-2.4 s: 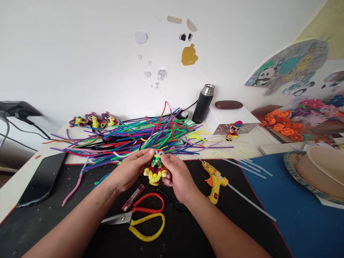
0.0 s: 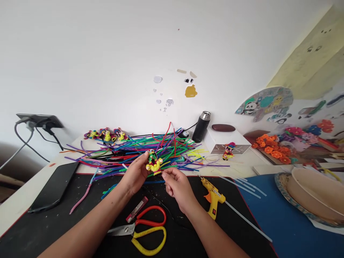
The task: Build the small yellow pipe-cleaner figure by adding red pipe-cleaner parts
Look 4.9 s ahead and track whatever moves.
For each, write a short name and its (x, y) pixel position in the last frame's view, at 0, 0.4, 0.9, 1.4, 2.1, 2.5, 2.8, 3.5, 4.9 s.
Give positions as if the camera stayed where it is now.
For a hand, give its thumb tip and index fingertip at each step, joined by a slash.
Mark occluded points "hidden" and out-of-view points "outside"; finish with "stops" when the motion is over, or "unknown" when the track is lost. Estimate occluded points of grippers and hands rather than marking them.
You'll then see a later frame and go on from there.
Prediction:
small yellow pipe-cleaner figure with green head: (154, 163) (153, 167) (154, 170) (152, 172) (165, 190) stops
left hand: (152, 152)/(152, 155) (152, 152)/(153, 156) (152, 154)/(153, 158) (154, 155)/(154, 158) (168, 175)/(166, 174) (167, 176)/(166, 176) (166, 178)/(166, 176) (157, 164)/(156, 160) (154, 172)/(151, 174)
right hand: (162, 172)/(164, 176) (163, 171)/(166, 174) (161, 174)/(164, 176) (166, 170)/(169, 172) (176, 163)/(178, 166) (175, 163)/(176, 166) (174, 163)/(176, 167) (173, 163)/(175, 168) (159, 175)/(160, 186)

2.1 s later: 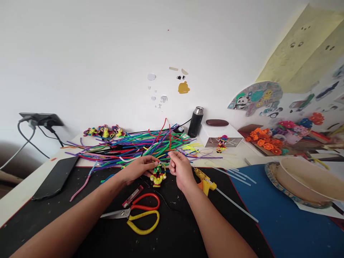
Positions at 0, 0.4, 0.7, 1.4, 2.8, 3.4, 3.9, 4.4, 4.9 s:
left hand: (161, 164)/(160, 164) (161, 166)/(160, 166) (160, 168)/(161, 167) (150, 153)/(151, 152) (149, 162)/(146, 165) (174, 143)/(166, 146) (172, 146)/(166, 148) (174, 146)/(167, 148) (166, 140)/(162, 145)
right hand: (169, 152)/(171, 156) (167, 152)/(169, 157) (167, 153)/(169, 157) (166, 153)/(169, 158) (152, 164)/(154, 174) (150, 166)/(152, 175) (149, 167)/(152, 176) (148, 168)/(151, 176) (147, 170)/(150, 178)

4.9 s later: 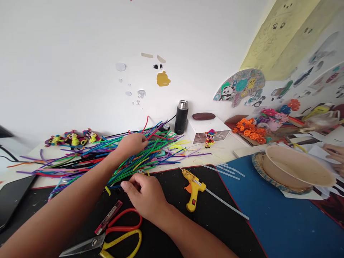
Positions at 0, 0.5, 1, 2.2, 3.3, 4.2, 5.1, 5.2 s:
red pipe cleaner: (154, 132) (144, 144) (154, 163) (160, 159) (154, 154) (156, 155) (155, 151) (155, 150)
left hand: (148, 142)/(144, 148) (132, 153)/(129, 162) (139, 166)/(135, 172) (138, 159)/(138, 159) (139, 164)/(137, 168) (140, 164)/(141, 163) (144, 165)/(141, 168) (144, 164)/(141, 167)
right hand: (121, 184)/(128, 192) (132, 168)/(135, 178) (145, 158)/(144, 165) (147, 156)/(149, 165) (146, 156)/(150, 169) (145, 158)/(147, 169) stops

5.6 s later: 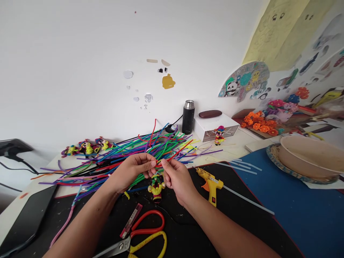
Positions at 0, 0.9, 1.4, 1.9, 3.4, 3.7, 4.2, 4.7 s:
red pipe cleaner: (177, 153) (150, 144) (174, 152) (178, 154) (178, 158) (163, 155) (154, 165) (153, 164)
left hand: (159, 161)/(156, 166) (161, 168)/(155, 167) (159, 164)/(155, 167) (161, 165)/(157, 168) (153, 161)/(151, 161) (147, 153)/(143, 154) (152, 160)/(146, 164) (153, 157)/(148, 161)
right hand: (161, 158)/(165, 170) (160, 160)/(162, 168) (159, 160)/(161, 169) (161, 159)/(163, 167) (161, 159)/(162, 168) (164, 157)/(161, 165) (160, 163)/(158, 166) (156, 168)/(156, 175)

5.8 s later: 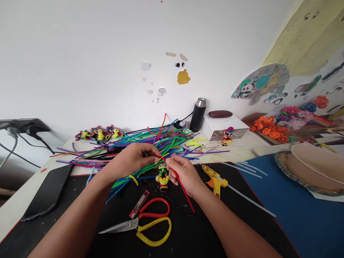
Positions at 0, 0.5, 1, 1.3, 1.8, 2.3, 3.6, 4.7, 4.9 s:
red pipe cleaner: (182, 186) (185, 188) (186, 189) (186, 189) (186, 191) (186, 190) (193, 154) stops
left hand: (161, 159)/(160, 160) (155, 162)/(157, 165) (159, 162)/(159, 164) (160, 161)/(157, 163) (160, 161)/(158, 163) (160, 160)/(160, 160) (168, 159)/(167, 156) (164, 154)/(162, 153) (163, 155)/(163, 152)
right hand: (166, 159)/(169, 170) (164, 160)/(166, 170) (164, 159)/(166, 169) (165, 158)/(166, 168) (165, 158)/(166, 168) (164, 158)/(166, 168) (169, 154)/(169, 162) (169, 155)/(168, 159) (170, 154)/(169, 159)

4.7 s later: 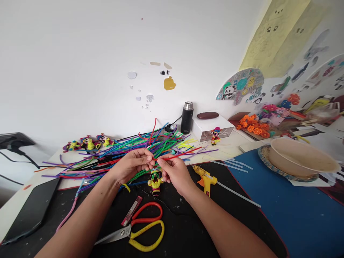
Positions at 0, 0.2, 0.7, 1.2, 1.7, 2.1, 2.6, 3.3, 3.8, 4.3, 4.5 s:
red pipe cleaner: (180, 155) (180, 154) (179, 155) (179, 154) (172, 152) (172, 154) (175, 153) (173, 152) (174, 151) (178, 152) (179, 153)
left hand: (153, 158)/(151, 158) (152, 159)/(152, 156) (153, 159)/(152, 159) (154, 160)/(152, 162) (157, 165)/(152, 170) (153, 162)/(150, 167) (154, 160)/(152, 162) (157, 163)/(154, 164) (156, 158)/(154, 159) (160, 161)/(156, 161) (159, 161)/(155, 159)

